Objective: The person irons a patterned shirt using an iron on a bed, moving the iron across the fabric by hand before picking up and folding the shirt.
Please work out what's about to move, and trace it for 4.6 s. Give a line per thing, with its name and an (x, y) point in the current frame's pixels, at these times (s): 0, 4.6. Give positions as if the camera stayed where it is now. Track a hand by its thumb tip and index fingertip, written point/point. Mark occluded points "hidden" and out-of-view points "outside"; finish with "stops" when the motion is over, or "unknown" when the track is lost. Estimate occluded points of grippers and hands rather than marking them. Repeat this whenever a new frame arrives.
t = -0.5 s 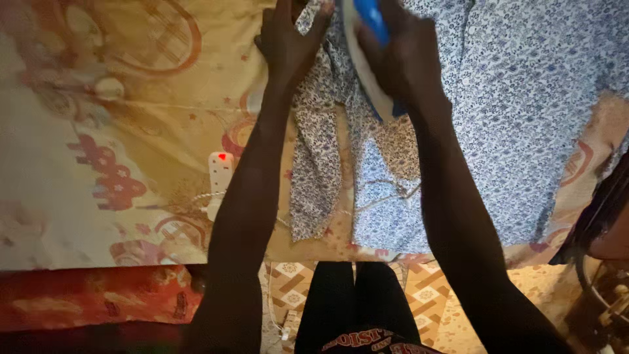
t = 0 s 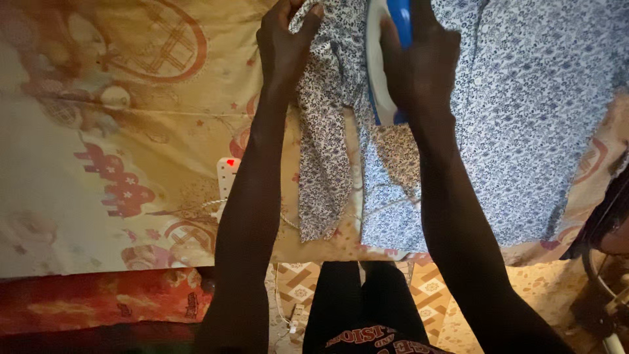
blue and white iron: (393, 51) (419, 249)
blue floral patterned shirt: (472, 113) (494, 224)
left hand: (318, 10)/(309, 0) (375, 156)/(355, 142)
right hand: (383, 23)/outside (400, 254)/(418, 231)

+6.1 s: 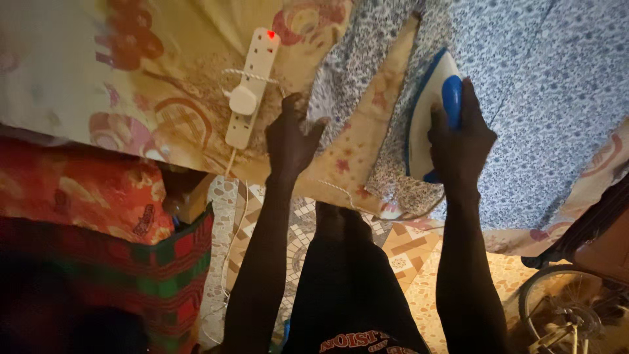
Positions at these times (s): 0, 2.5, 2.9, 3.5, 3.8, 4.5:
blue and white iron: (438, 116) outside outside outside outside outside
blue floral patterned shirt: (496, 93) outside outside outside outside outside
left hand: (325, 122)/(302, 101) outside unknown
right hand: (436, 107)/(467, 82) outside outside outside outside outside

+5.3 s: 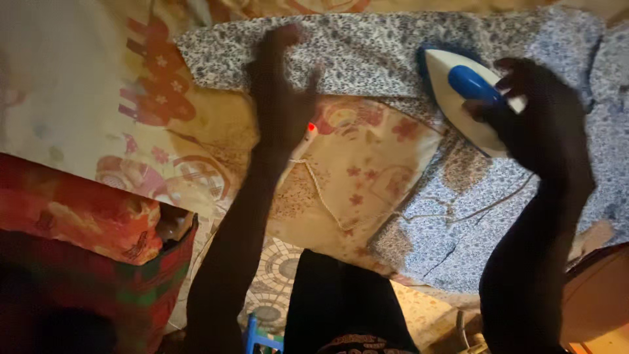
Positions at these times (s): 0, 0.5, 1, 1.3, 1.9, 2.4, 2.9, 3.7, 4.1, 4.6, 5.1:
blue and white iron: (472, 98) (561, 126) (536, 89) (527, 99) (483, 102) (457, 99) (435, 86) (406, 87) (394, 80) (367, 64) (330, 59)
blue floral patterned shirt: (491, 172) (491, 172) (491, 172) (534, 176) (523, 170) (506, 164) (495, 150) (476, 158) (472, 150) (454, 141) (496, 129)
left hand: (319, 66)/(297, 37) (421, 46)/(415, 22) (417, 23)/(400, 20) (418, 116)/(412, 123) (401, 116)/(397, 127) (378, 120)/(374, 125) (358, 111)/(354, 113) (245, 85)/(196, 83) (180, 43)/(164, 34) (212, 62)/(171, 44) (254, 93)/(241, 79)
right hand: (467, 110)/(498, 63) (546, 129)/(582, 102) (500, 100)/(524, 63) (492, 106)/(509, 66) (470, 134)/(469, 88) (444, 114)/(442, 81) (433, 104)/(426, 68) (409, 108)/(403, 70) (404, 102)/(395, 64) (378, 88)/(370, 49) (352, 75)/(340, 42)

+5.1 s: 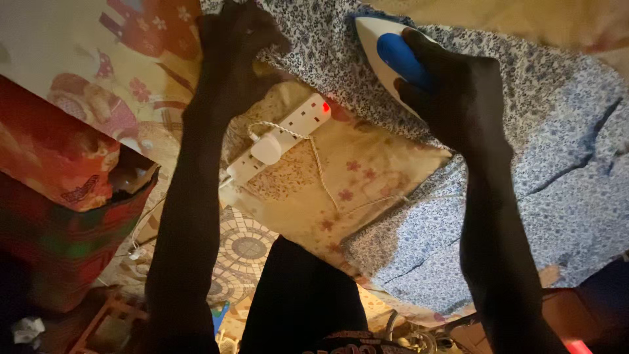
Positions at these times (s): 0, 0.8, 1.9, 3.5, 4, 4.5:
blue and white iron: (403, 64) (342, 80) (330, 56) (422, 104) (415, 142) (480, 134)
blue floral patterned shirt: (516, 172) (499, 168) (488, 169) (491, 174) (500, 175) (500, 175)
left hand: (283, 70)/(277, 52) (223, 44)/(191, 39) (218, 45)/(196, 51) (341, 12)/(329, 4) (349, 16)/outside (433, 94)/(437, 50)
right hand: (398, 82)/(398, 45) (338, 100)/(323, 59) (333, 73)/(330, 23) (411, 102)/(459, 65) (404, 141)/(442, 114) (482, 123)/(528, 103)

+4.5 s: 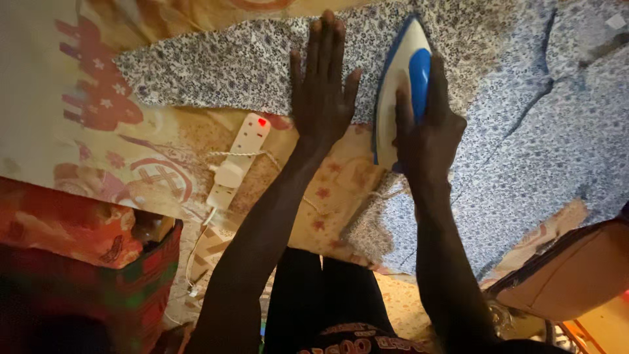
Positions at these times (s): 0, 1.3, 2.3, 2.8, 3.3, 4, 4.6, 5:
blue and white iron: (406, 93) (489, 78) (532, 85) (486, 104) (456, 191) (427, 217) (428, 210) (475, 117)
blue floral patterned shirt: (477, 118) hidden (512, 152) (474, 164) stops
right hand: (402, 83)/(439, 48) (486, 72)/(520, 32) (533, 71)/(578, 37) (475, 102)/(515, 70) (447, 195)/(478, 174) (416, 218)/(444, 196) (423, 207)/(450, 185) (481, 89)/(519, 62)

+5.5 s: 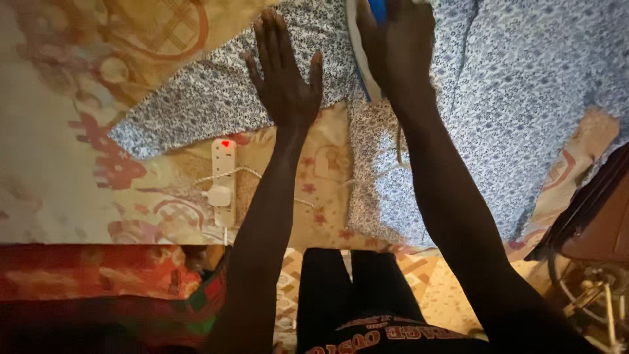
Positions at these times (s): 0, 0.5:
blue and white iron: (371, 34) (411, 42)
right hand: (358, 8)/outside (407, 3)/outside

